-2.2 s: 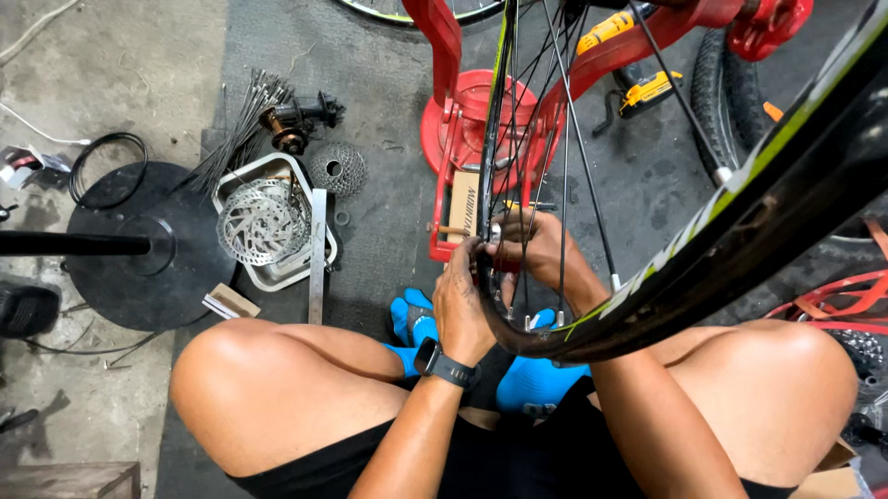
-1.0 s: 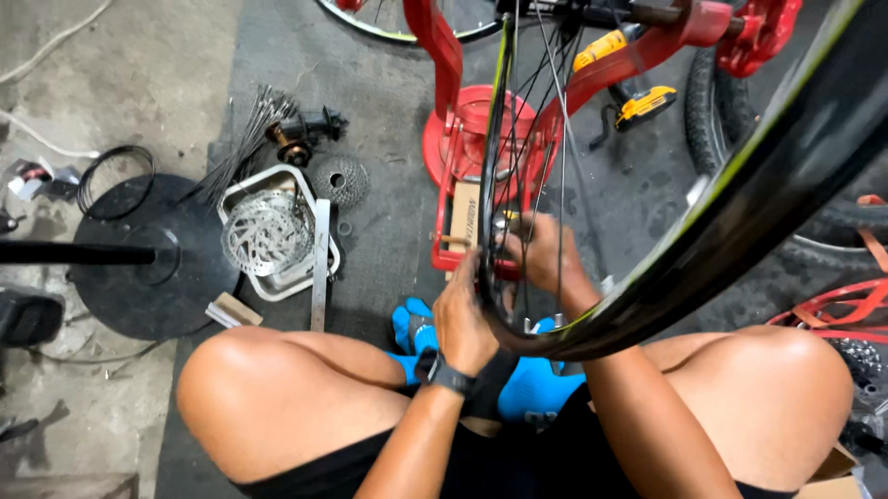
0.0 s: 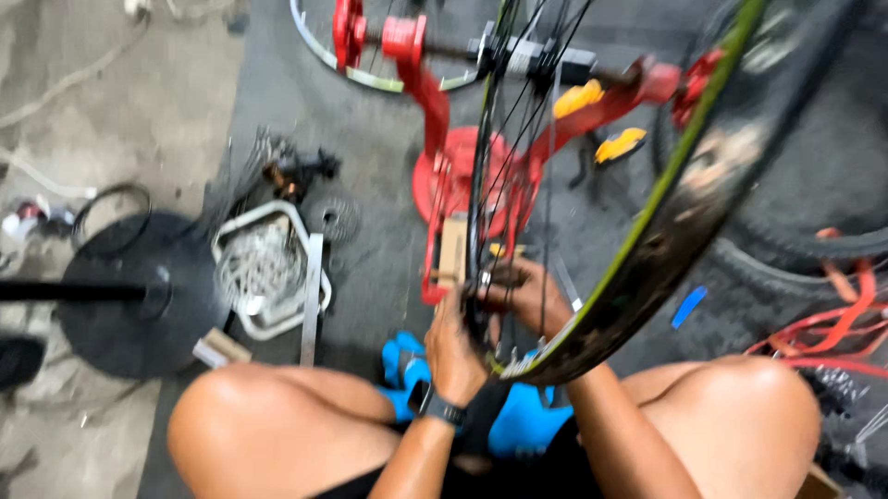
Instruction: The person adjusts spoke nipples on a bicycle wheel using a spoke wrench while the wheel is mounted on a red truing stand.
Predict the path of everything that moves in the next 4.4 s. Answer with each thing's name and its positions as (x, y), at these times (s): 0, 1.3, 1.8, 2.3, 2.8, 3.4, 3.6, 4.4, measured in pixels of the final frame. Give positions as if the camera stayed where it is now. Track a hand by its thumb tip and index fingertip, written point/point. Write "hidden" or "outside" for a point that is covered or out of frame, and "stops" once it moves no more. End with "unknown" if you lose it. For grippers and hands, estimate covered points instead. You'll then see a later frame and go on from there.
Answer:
black and lime bicycle wheel: (597, 159) (579, 54) (563, 74) (612, 139) (598, 180) (559, 139) (558, 135) (583, 141)
small silver spoke wrench: (486, 281) (485, 278) (490, 274) (515, 257) (498, 284) (476, 295) (470, 293) (482, 273)
left hand: (489, 316)/(463, 281) (500, 313)/(482, 275) (516, 291)/(497, 258) (506, 297)/(481, 267) (498, 320)/(471, 286) (499, 324)/(466, 284) (507, 335)/(458, 277) (514, 335)/(480, 286)
right hand: (483, 292)/(485, 276) (479, 284)/(471, 274) (521, 259)/(520, 247) (513, 269)/(515, 252) (498, 292)/(493, 274) (473, 296)/(478, 283) (474, 296)/(471, 279) (477, 278)/(471, 269)

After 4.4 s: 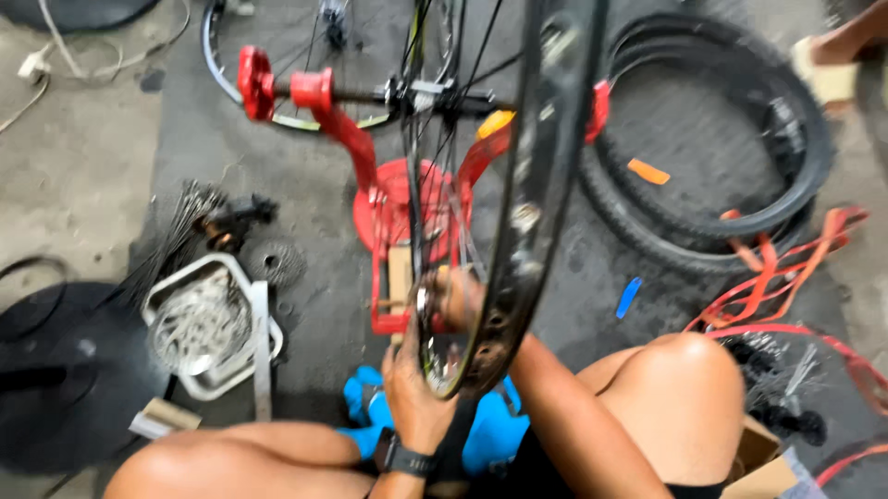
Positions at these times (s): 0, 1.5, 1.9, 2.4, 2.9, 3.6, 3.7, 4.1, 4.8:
black and lime bicycle wheel: (488, 166) (505, 199) (508, 209) (509, 208) (512, 209) (335, 185) (381, 205) (469, 213) (514, 213)
left hand: (456, 354)/(418, 313) (436, 350)/(394, 300) (437, 352)/(417, 320) (442, 344)/(409, 309) (436, 342)/(409, 311) (415, 352)/(416, 334) (399, 347)/(412, 332) (439, 347)/(416, 309) (435, 344)/(407, 311)
right hand: (418, 305)/(412, 297) (425, 322)/(410, 311) (422, 319)/(410, 308) (438, 303)/(450, 297) (428, 317)/(425, 302) (412, 321)/(413, 312) (439, 322)/(428, 308) (428, 322)/(429, 298) (432, 317)/(423, 308)

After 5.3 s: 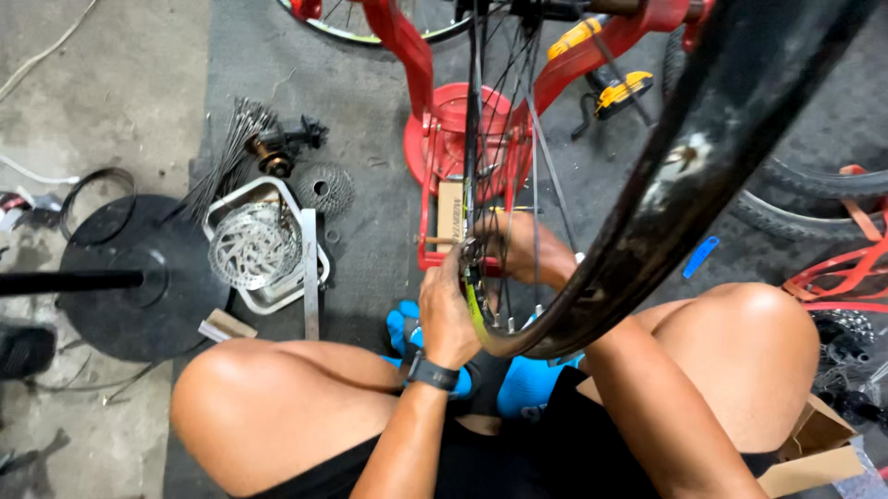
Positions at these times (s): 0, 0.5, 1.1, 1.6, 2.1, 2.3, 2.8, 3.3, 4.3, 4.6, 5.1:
small silver spoke wrench: (473, 251) (471, 248) (471, 243) (490, 227) (501, 228) (507, 227) (499, 234) (488, 244) (477, 242) (510, 222) (489, 238)
right hand: (481, 252)/(477, 235) (469, 254)/(466, 246) (471, 255)/(469, 242) (491, 248)/(486, 226) (498, 242)/(494, 223) (505, 238)/(503, 222) (501, 244)/(498, 225) (481, 259)/(478, 237) (485, 244)/(477, 239) (509, 232)/(511, 229) (490, 249)/(490, 229)

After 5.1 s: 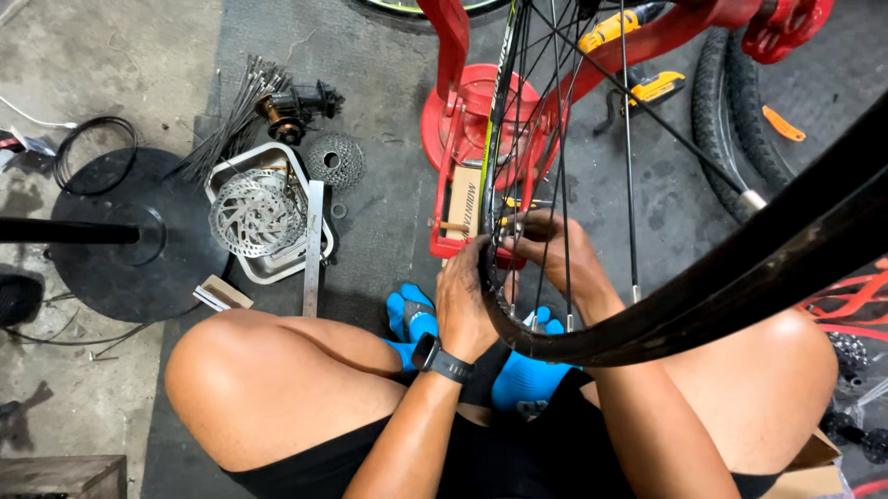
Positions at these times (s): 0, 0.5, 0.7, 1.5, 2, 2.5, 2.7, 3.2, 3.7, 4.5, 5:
black and lime bicycle wheel: (649, 139) (658, 115) (665, 106) (658, 107) (658, 112) (653, 78) (638, 55) (680, 9) (679, 8) (664, 106) (656, 122)
small silver spoke wrench: (511, 230) (497, 234) (501, 229) (517, 212) (530, 216) (505, 229) (500, 230) (500, 238) (500, 240) (525, 217) (521, 231)
left hand: (513, 275)/(484, 235) (511, 276)/(480, 233) (510, 279)/(478, 230) (514, 283)/(480, 239) (515, 276)/(486, 233) (509, 275)/(482, 238) (507, 277)/(481, 241) (515, 290)/(470, 231) (518, 294)/(486, 238) (510, 291)/(484, 247) (512, 280)/(487, 237)
right hand: (510, 242)/(511, 221) (493, 239)/(496, 224) (490, 240)/(489, 230) (529, 219)/(521, 221) (527, 226)/(521, 214) (506, 237)/(505, 218) (502, 240)/(499, 225) (500, 248)/(483, 233) (522, 245)/(509, 232) (522, 226)/(519, 228) (520, 241)/(516, 222)

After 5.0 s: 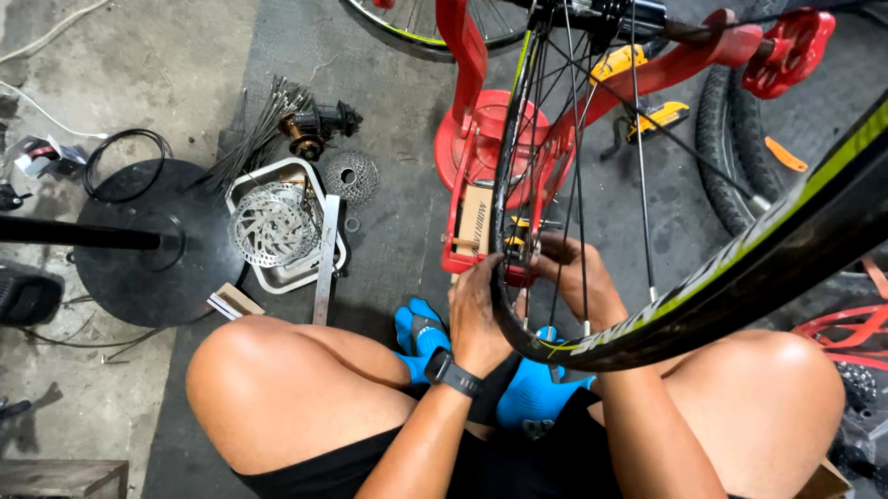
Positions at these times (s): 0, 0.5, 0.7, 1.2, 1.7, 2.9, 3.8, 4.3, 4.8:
black and lime bicycle wheel: (659, 150) (662, 133) (683, 92) (698, 43) (688, 58) (669, 55) (647, 110) (653, 132) (657, 125)
small silver spoke wrench: (530, 249) (511, 250) (512, 252) (513, 254) (509, 260) (655, 174) (603, 238) (552, 240) (517, 254)
left hand: (521, 295)/(498, 254) (519, 295)/(494, 259) (518, 293)/(487, 247) (523, 307)/(502, 247) (520, 312)/(512, 279) (521, 313)/(497, 265) (522, 320)/(494, 274) (524, 296)/(492, 245) (521, 293)/(493, 253)
right hand: (529, 259)/(525, 241) (507, 262)/(507, 248) (502, 261)/(503, 255) (513, 271)/(498, 256) (510, 264)/(494, 259) (657, 183)/(656, 184) (607, 237)/(614, 241) (554, 242)/(557, 244) (517, 260)/(515, 243)

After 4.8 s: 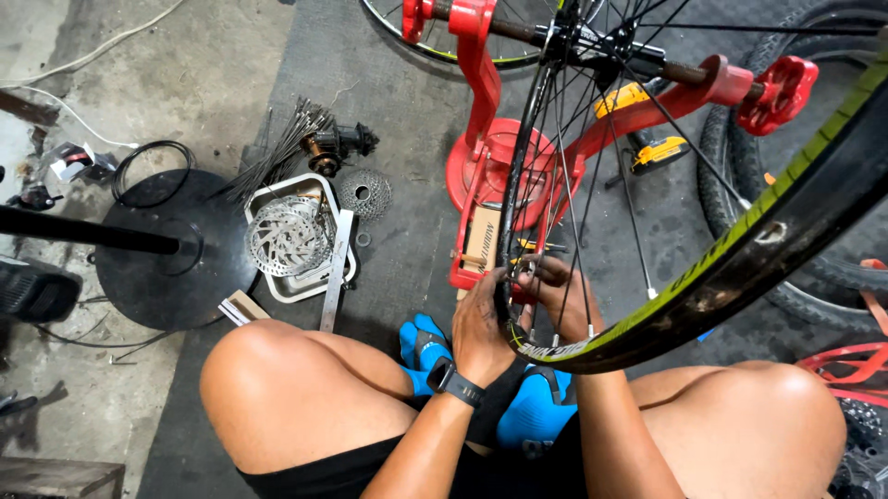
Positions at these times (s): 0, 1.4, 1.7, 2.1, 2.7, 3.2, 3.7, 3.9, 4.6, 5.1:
black and lime bicycle wheel: (659, 155) (687, 93) (671, 121) (657, 166) (659, 171) (652, 175) (658, 169) (660, 167) (660, 166) (657, 176)
small silver spoke wrench: (523, 272) (518, 275) (515, 253) (559, 264) (525, 267) (514, 265) (511, 278) (514, 282) (516, 245) (550, 264)
left hand: (527, 308)/(501, 269) (531, 327)/(514, 285) (528, 331)/(503, 274) (527, 313)/(500, 263) (526, 307)/(501, 269) (522, 310)/(500, 271) (529, 325)/(497, 256) (533, 329)/(514, 271) (529, 317)/(504, 272) (528, 311)/(503, 269)
right hand: (523, 278)/(522, 262) (531, 276)/(503, 267) (516, 262)/(509, 260) (553, 268)/(559, 270) (518, 279)/(516, 262) (511, 278)/(514, 263) (519, 290)/(506, 276) (528, 290)/(515, 275) (527, 259)/(521, 255) (544, 272)/(549, 264)

